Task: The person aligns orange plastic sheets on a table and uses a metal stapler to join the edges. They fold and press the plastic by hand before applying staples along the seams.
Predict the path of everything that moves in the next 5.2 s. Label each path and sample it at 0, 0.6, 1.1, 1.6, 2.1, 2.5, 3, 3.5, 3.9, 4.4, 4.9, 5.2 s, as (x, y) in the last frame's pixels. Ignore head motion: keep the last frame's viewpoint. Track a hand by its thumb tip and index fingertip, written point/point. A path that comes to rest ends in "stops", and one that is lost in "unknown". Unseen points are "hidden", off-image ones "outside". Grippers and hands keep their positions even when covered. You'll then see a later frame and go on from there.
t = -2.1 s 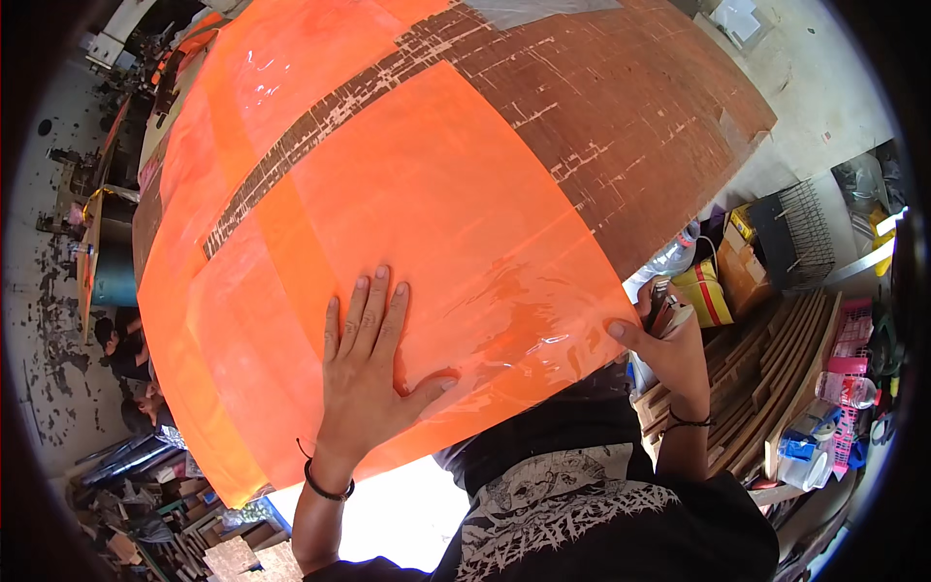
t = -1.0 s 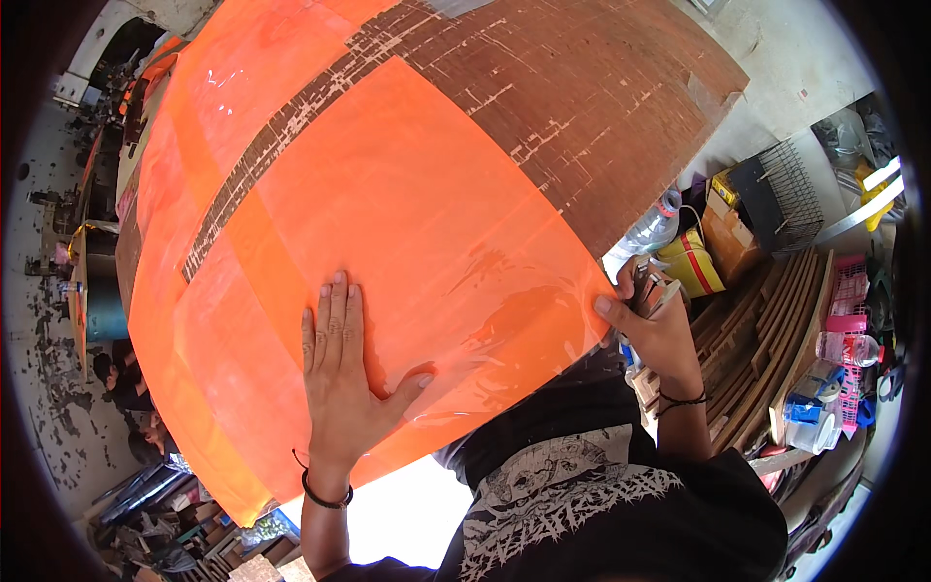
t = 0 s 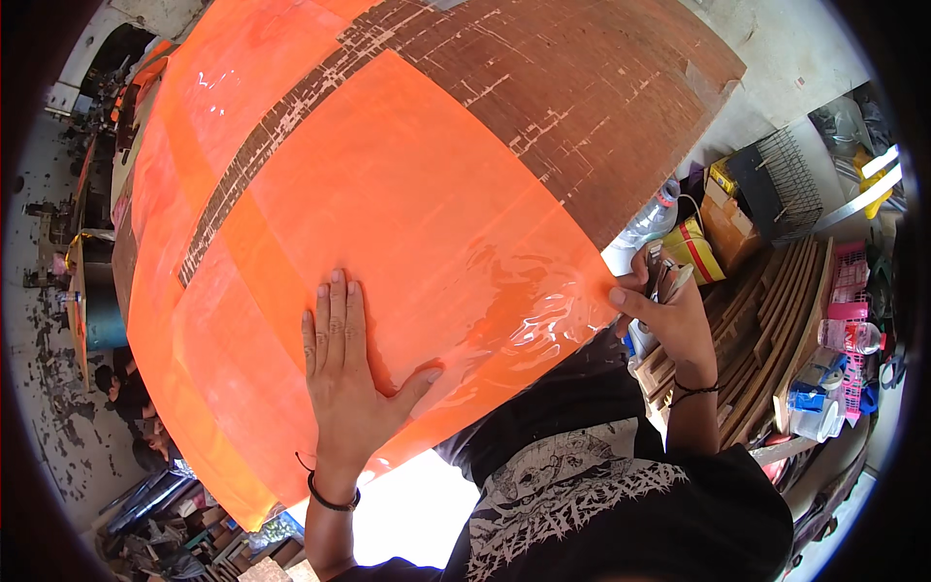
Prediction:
orange sheet with clear plastic overlay: (378, 259) (368, 258) (372, 257) (375, 259) (381, 255) (381, 258) (378, 262) (372, 260) (379, 263) (373, 268) (373, 270) (380, 291)
right hand: (616, 285)/(639, 276) (611, 284)/(638, 273) (614, 284)/(639, 271) (610, 283)/(639, 276) (617, 295)/(645, 282) (638, 274)/(655, 278) (623, 293)/(650, 281) (622, 282)/(649, 275) (635, 277)/(651, 276) (618, 287)/(642, 273) (622, 294)/(645, 277) (626, 284)/(650, 273)

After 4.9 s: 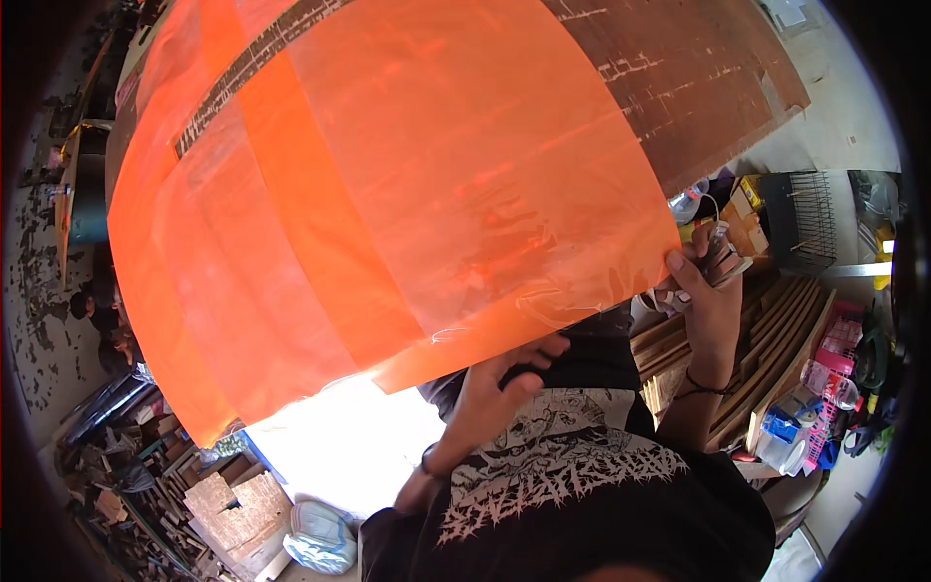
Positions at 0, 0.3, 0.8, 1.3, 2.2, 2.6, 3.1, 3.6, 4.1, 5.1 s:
orange sheet with clear plastic overlay: (415, 157) (415, 183) (424, 186) (435, 204) (424, 214) (426, 217) (424, 215) (423, 219) (419, 208) (466, 177)
metal stapler: (720, 258) (720, 253) (654, 302) (589, 356) (587, 347) (588, 348) (588, 350) (585, 351) (662, 287) (702, 312)
left hand: (567, 383)/(572, 344) (530, 352)/(536, 329) (558, 326)/(570, 319) (557, 321)/(567, 310) (562, 316)/(580, 303) (562, 316)/(578, 302) (562, 316)/(577, 304) (563, 317)/(577, 306) (552, 319)/(564, 306) (506, 354)/(523, 349)
right hand: (672, 254)/(693, 246) (676, 246)/(698, 244) (652, 306)/(635, 294) (607, 339)/(579, 318) (596, 321)/(579, 295) (597, 323)/(580, 297) (593, 321)/(577, 293) (589, 321)/(576, 295) (670, 259)/(632, 243) (687, 289)/(706, 274)

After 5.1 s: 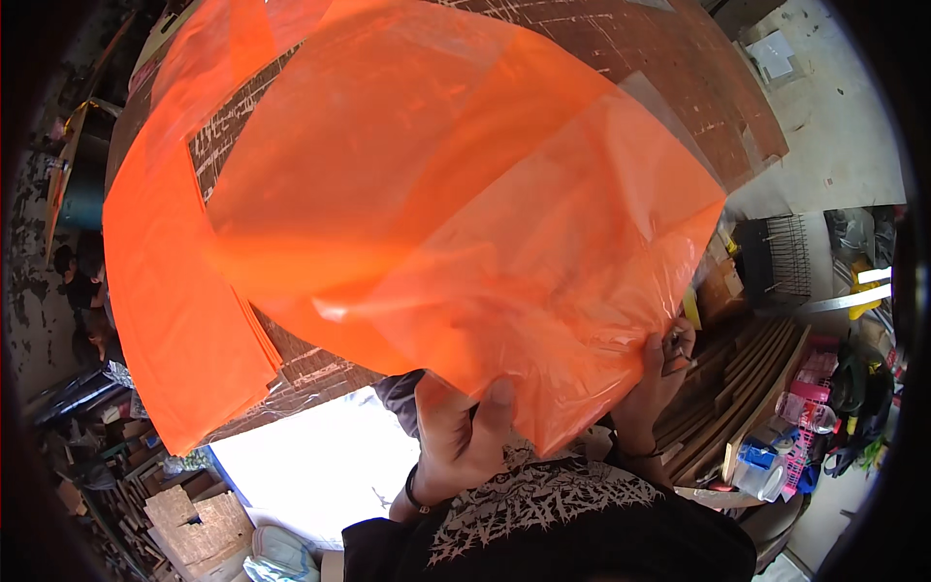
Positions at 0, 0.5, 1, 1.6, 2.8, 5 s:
orange sheet with clear plastic overlay: (465, 218) (449, 240) (417, 276) (412, 270) (343, 59) (447, 203)
metal stapler: (676, 346) (713, 258) (647, 303) (684, 290) (679, 103) (711, 251)
left hand: (501, 379)/(515, 375) (341, 403)/(376, 403) (351, 486)/(379, 417) (396, 429)/(399, 403) (178, 231)/(200, 213) (538, 321)/(546, 304)
right hand: (662, 326)/(680, 312) (676, 231)/(698, 212) (616, 281)/(638, 259) (674, 256)/(674, 243) (630, 77)/(640, 61) (685, 225)/(699, 207)

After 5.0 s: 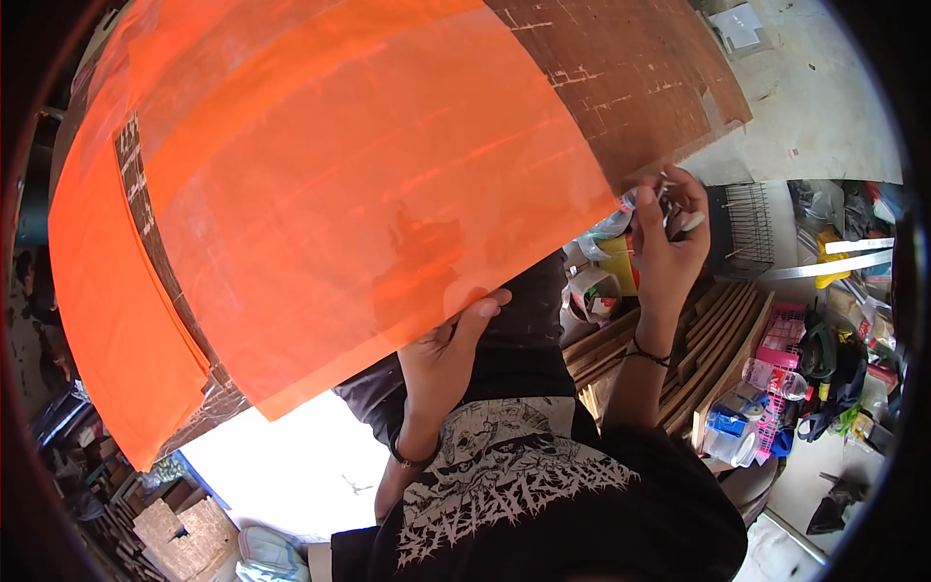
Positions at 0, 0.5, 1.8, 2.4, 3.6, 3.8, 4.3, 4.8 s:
orange sheet with clear plastic overlay: (364, 167) (351, 180) (370, 199) (369, 192) (330, 115) stops
metal stapler: (673, 212) (578, 311) (458, 363) (456, 360) (561, 358) (558, 328) (286, 309) (292, 333)
left hand: (478, 294)/(486, 275) (458, 328)/(448, 302) (424, 346)/(439, 322) (403, 333)/(440, 326) (549, 387)/(524, 343) (548, 357)/(532, 313) (220, 335)/(245, 235) (417, 289)/(382, 255)
right hand: (643, 184)/(658, 165) (611, 266)/(561, 248) (464, 325)/(438, 310) (453, 327)/(435, 314) (598, 352)/(505, 291) (592, 357)/(492, 260) (465, 266)/(466, 211) (457, 281)/(442, 234)

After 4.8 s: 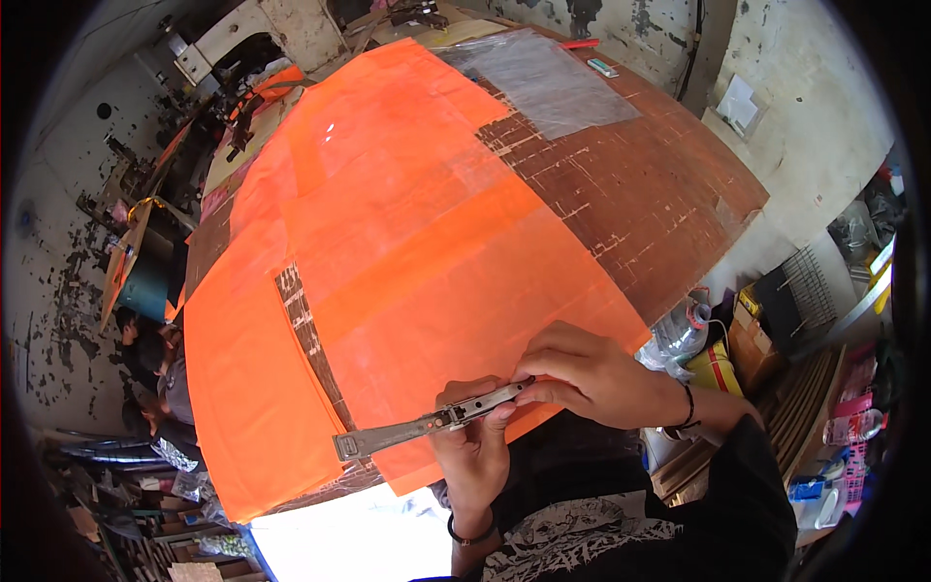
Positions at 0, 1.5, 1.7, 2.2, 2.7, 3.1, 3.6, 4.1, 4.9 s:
metal stapler: (436, 420) (580, 442) (571, 447) (550, 441) (547, 445) (554, 446) (557, 459) stops
left hand: (508, 399)/(490, 382) (547, 471)/(553, 459) (541, 471)/(547, 465) (530, 467)/(531, 461) (527, 474)/(531, 466) (522, 478)/(523, 471) (529, 483)/(530, 475) (530, 481)/(527, 469) (525, 481)/(529, 476)
right hand: (530, 393)/(520, 368) (596, 93)/(602, 75) (571, 99)/(579, 91) (571, 94)/(598, 73) (570, 80)/(589, 56) (516, 115)/(521, 86) (602, 75)/(605, 70) (613, 81)/(611, 81) (502, 99)/(524, 89)

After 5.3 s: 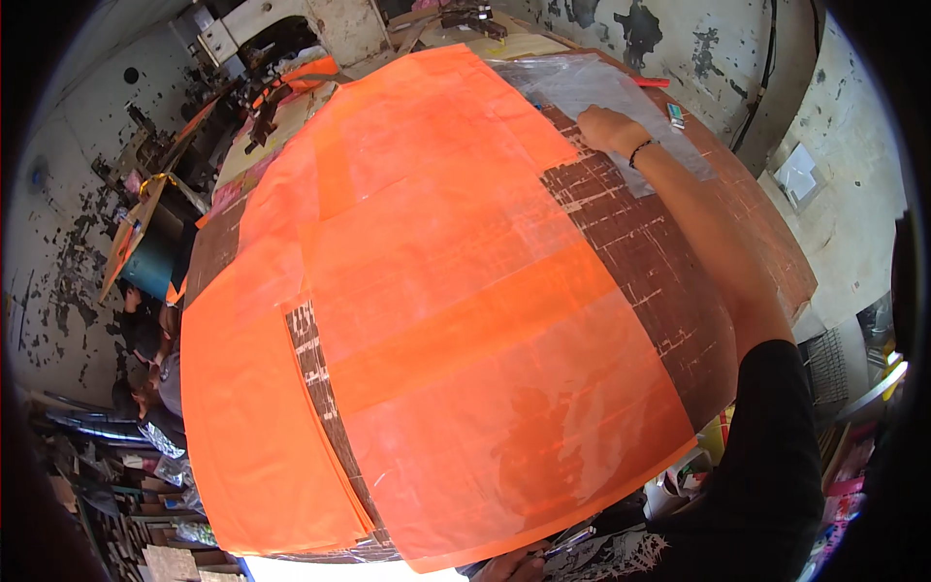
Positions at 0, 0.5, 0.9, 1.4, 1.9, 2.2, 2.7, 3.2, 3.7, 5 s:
metal stapler: (569, 540) (564, 542) (564, 540) (568, 537) (506, 523) (470, 378) (486, 379) (465, 376) (427, 378) (433, 381)
clear plastic sheet: (611, 108) (575, 93) (575, 94) (589, 94) (613, 110) stops
strip of staples: hidden hidden hidden hidden hidden (527, 231) (519, 317) (509, 308) (500, 299) hidden
left hand: (534, 561)/(536, 549) (525, 565)/(528, 550) (523, 566)/(525, 550) (528, 565)/(529, 546) (475, 558)/(486, 535) (442, 365)/(477, 380) (466, 382)/(491, 375) (444, 366)/(471, 363) (419, 342)/(447, 348) (431, 345)/(440, 368)
right hand: (584, 131)/(590, 126) (616, 93)/(604, 88) (630, 100)/(605, 89) (665, 127)/(652, 122) (614, 160)/(612, 152) (544, 242)/(534, 218) (530, 317)/(520, 305) (545, 281)/(537, 276) (508, 292)/(508, 288) (452, 322)/(435, 297)

